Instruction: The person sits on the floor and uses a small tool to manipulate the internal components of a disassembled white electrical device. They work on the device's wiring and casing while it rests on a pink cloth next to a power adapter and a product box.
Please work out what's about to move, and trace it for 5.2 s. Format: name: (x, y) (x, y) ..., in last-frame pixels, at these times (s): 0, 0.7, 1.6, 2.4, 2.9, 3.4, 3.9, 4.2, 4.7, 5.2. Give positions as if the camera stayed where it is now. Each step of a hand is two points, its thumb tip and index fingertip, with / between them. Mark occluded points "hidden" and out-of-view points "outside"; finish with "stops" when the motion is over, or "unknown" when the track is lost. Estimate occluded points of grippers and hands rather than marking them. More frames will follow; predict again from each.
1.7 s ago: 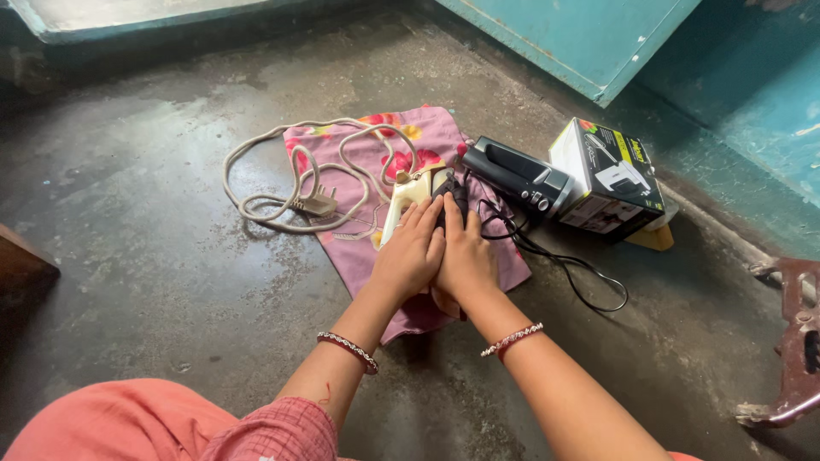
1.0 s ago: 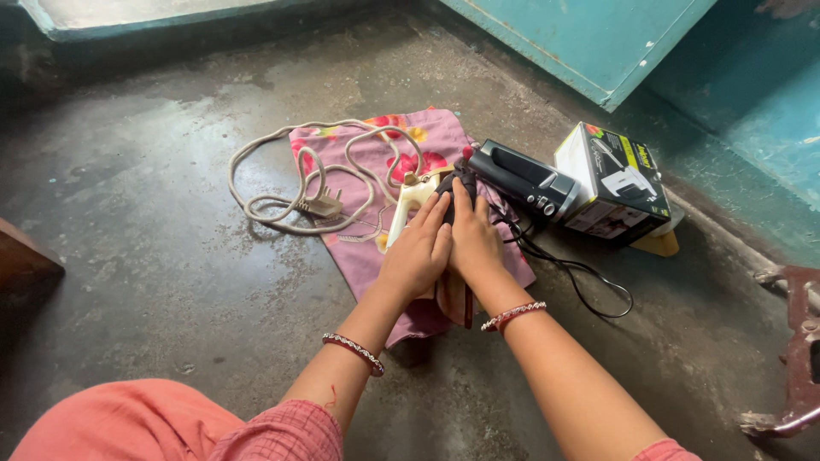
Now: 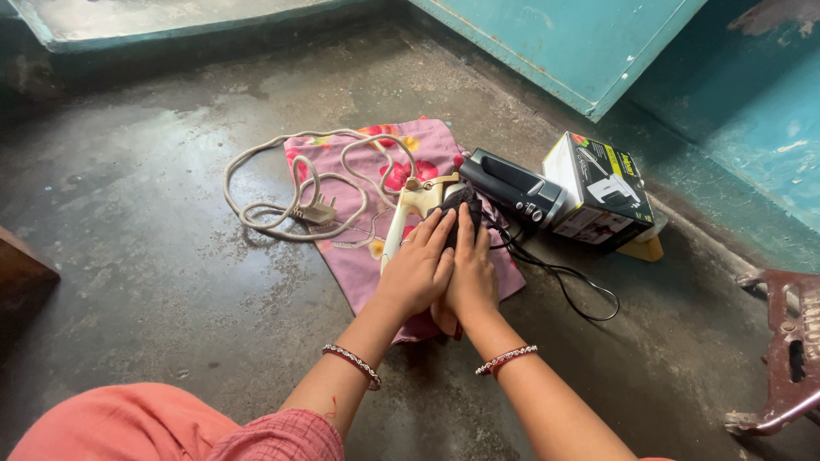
right hand: (448, 254)/(465, 205) (430, 266)/(466, 214) (439, 257)/(457, 201) (450, 235)/(458, 187) (452, 248)/(470, 196) (454, 254)/(473, 202) (438, 274)/(474, 216) (439, 264)/(468, 207) (443, 248)/(456, 196) (455, 246)/(462, 190)

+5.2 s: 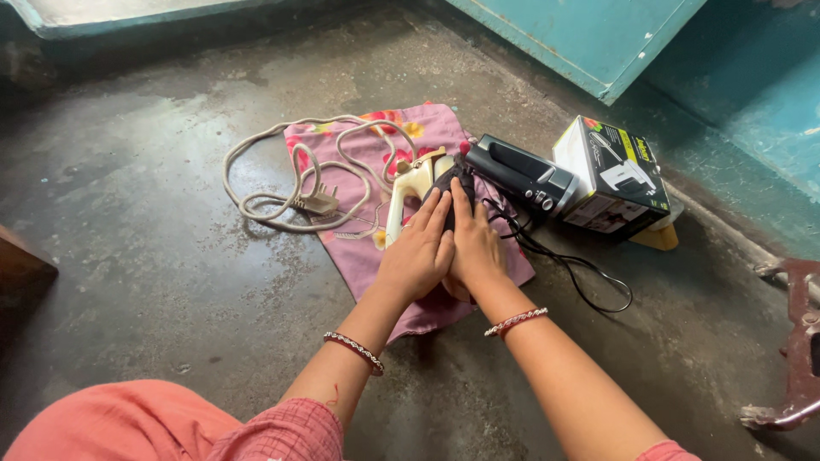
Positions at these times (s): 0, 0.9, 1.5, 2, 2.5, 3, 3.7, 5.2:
cream electric clothes iron: (424, 220) (428, 213) (430, 212) (434, 213) (430, 217) (448, 213) (430, 207) (418, 228)
black wiping cloth: (455, 188) (461, 208) (461, 227) (459, 234) (466, 237) (487, 238) (474, 238) (455, 184)
left hand: (449, 236)/(444, 195) (453, 260)/(458, 210) (458, 243)/(432, 205) (431, 235)/(404, 198) (415, 236)/(398, 194) (452, 215)/(423, 177) (446, 206)/(422, 160) (453, 210)/(432, 175)
right hand: (450, 235)/(457, 177) (449, 257)/(477, 202) (435, 266)/(486, 216) (434, 265)/(492, 217) (452, 267)/(497, 219) (478, 252)/(509, 220) (478, 239)/(494, 225) (450, 220)/(451, 201)

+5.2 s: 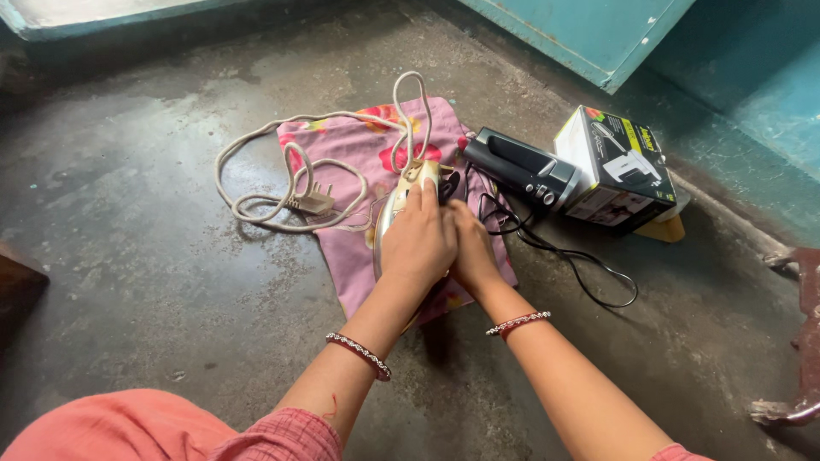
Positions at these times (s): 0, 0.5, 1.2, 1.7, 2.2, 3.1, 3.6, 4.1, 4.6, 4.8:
black wiping cloth: (448, 187) (447, 187) (448, 199) (444, 205) (448, 201) (443, 210) (447, 202) (444, 210) (451, 259) (451, 278)
left hand: (446, 214)/(425, 178) (442, 230)/(427, 181) (439, 223)/(411, 201) (441, 220)/(410, 191) stops
right hand: (444, 224)/(445, 204) (439, 236)/(434, 218) (442, 244)/(440, 216) (441, 222)/(445, 194) (441, 237)/(440, 212) (434, 238)/(430, 220) (431, 233)/(429, 204) (433, 244)/(430, 225) (446, 263)/(432, 241) (446, 250)/(429, 233)

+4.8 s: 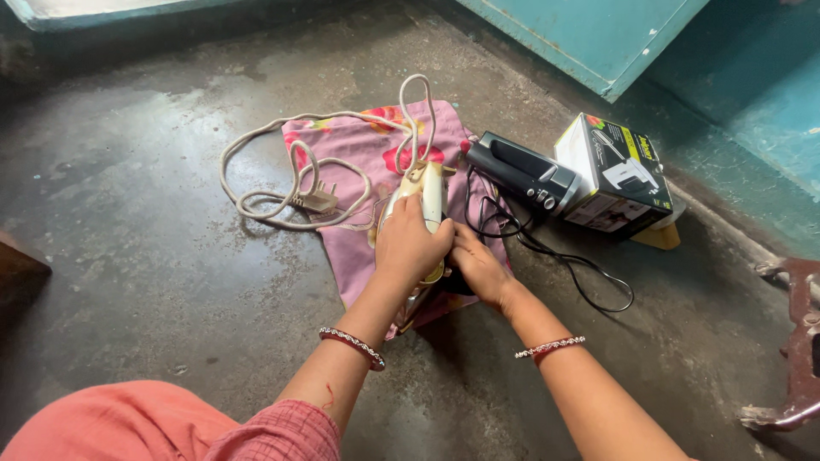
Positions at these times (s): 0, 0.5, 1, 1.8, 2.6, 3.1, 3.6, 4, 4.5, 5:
black wiping cloth: (455, 279) (448, 217) (449, 204) (451, 241) (441, 209) (420, 169) (410, 206) (406, 223) (415, 199) (416, 175)
left hand: (445, 221)/(414, 196) (447, 221)/(417, 198) (444, 218)/(416, 194) (445, 217)/(417, 195) (417, 202)/(418, 213) (405, 193)/(420, 202) (369, 172)/(422, 186) (367, 180)/(412, 194) (385, 178)/(408, 198) (409, 201)/(415, 203)
right hand: (450, 251)/(434, 234) (439, 245)/(436, 222) (434, 236)/(433, 205) (441, 250)/(443, 223) (445, 214)/(443, 195) (427, 182)/(426, 154) (409, 220)/(413, 193) (403, 246)/(405, 215) (418, 208)/(418, 192) (418, 183)/(428, 164)

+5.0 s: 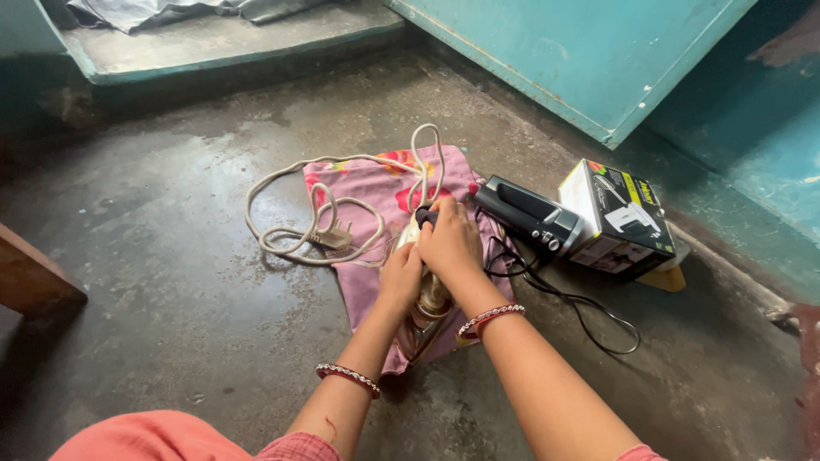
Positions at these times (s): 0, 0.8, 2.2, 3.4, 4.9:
black wiping cloth: (427, 216) (426, 211) (433, 233) (431, 230) (439, 258)
right hand: (428, 224)/(438, 207) (426, 217)/(431, 205) (430, 239)/(438, 224) (427, 236)/(434, 217) (433, 287)/(441, 248)

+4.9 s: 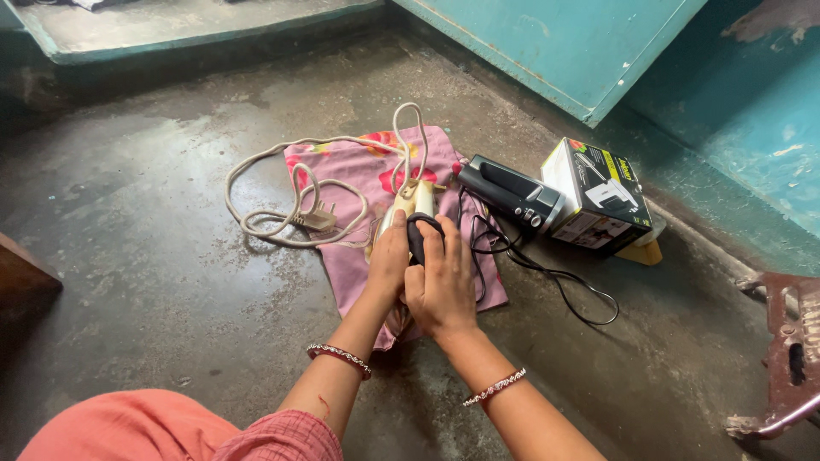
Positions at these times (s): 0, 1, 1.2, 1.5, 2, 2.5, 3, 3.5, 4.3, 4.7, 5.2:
black wiping cloth: (422, 234) (429, 231) (430, 217) (430, 204) (431, 212) (433, 237) (433, 241) (430, 231) (431, 200) (431, 201) (442, 240)
left hand: (397, 210)/(416, 227) (442, 219)/(441, 204) (428, 219)/(418, 191) (423, 216)/(411, 201) (416, 217)/(414, 209) (409, 223)/(407, 219) (403, 225)/(401, 221) (402, 225)/(400, 220) (405, 222)/(399, 215) (403, 218)/(405, 217) (403, 217)/(405, 218)
right hand: (417, 263)/(424, 223) (426, 243)/(437, 214) (426, 224)/(431, 199) (427, 211)/(434, 188) (428, 225)/(434, 198) (426, 260)/(432, 227) (425, 269)/(429, 233) (425, 255)/(428, 224) (430, 212)/(433, 192) (431, 214)/(434, 194) (442, 254)/(449, 235)

